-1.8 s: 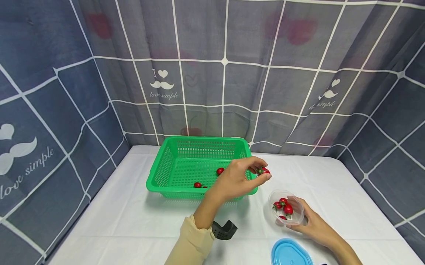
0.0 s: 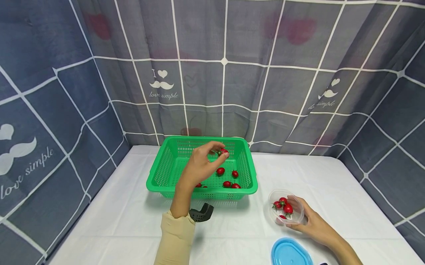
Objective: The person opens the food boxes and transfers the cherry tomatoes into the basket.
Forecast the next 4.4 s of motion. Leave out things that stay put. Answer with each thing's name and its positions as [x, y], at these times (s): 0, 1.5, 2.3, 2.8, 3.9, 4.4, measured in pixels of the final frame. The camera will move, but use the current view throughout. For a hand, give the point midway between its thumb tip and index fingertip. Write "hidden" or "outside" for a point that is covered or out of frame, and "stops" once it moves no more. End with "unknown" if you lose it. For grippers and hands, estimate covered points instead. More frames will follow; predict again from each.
red cherry tomato: [224, 152] hidden [217, 186] stops
left hand: [225, 153] [252, 162] [277, 178] [286, 191] [290, 206] [289, 213]

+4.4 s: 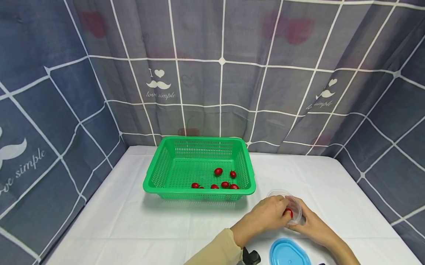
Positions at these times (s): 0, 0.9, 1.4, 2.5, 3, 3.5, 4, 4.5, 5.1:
large red cherry tomato: [290, 213] [291, 215] [294, 212] [295, 198] [288, 188] [277, 177] [265, 168] [249, 159] [223, 152]
left hand: [287, 213] [293, 217] [298, 219] [298, 202] [292, 190] [280, 178] [266, 169] [249, 160] [222, 151]

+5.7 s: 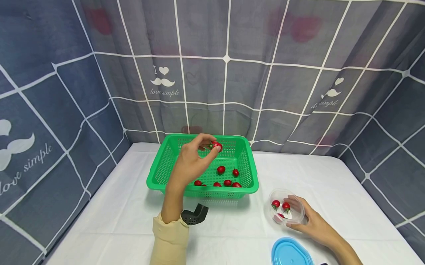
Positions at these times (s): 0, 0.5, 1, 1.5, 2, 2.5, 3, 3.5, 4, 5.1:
large red cherry tomato: [217, 147] [219, 182] stops
left hand: [217, 146] [216, 145] [225, 147] [237, 151] [254, 159] [274, 174] [289, 192] [293, 205] [289, 206] [295, 213]

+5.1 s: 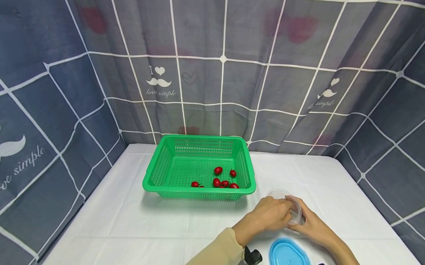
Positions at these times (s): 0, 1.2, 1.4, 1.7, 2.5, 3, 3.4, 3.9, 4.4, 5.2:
red cherry tomato: hidden [289, 208] [286, 201] [281, 192] [260, 175] [248, 170] [235, 165] [219, 159] [216, 158] [213, 186]
left hand: [292, 213] [293, 211] [290, 204] [286, 195] [265, 177] [252, 171] [240, 166] [224, 160] [221, 158] [216, 155]

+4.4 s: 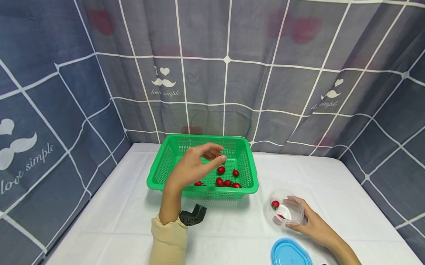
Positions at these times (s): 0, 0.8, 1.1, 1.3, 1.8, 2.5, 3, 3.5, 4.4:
red cherry tomato: [219, 157] [216, 185] stops
left hand: [223, 157] [219, 154] [223, 155] [226, 155] [240, 157] [263, 168] [275, 177] [286, 189] [293, 207]

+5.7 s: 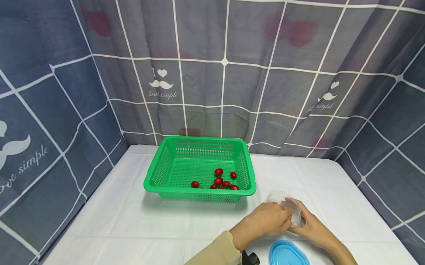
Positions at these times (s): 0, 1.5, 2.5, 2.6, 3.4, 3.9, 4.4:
red cherry tomato: hidden [290, 212] [292, 202] [291, 199] [279, 184] [273, 178] [266, 172]
left hand: [287, 223] [294, 216] [298, 203] [296, 201] [285, 187] [279, 181] [272, 176]

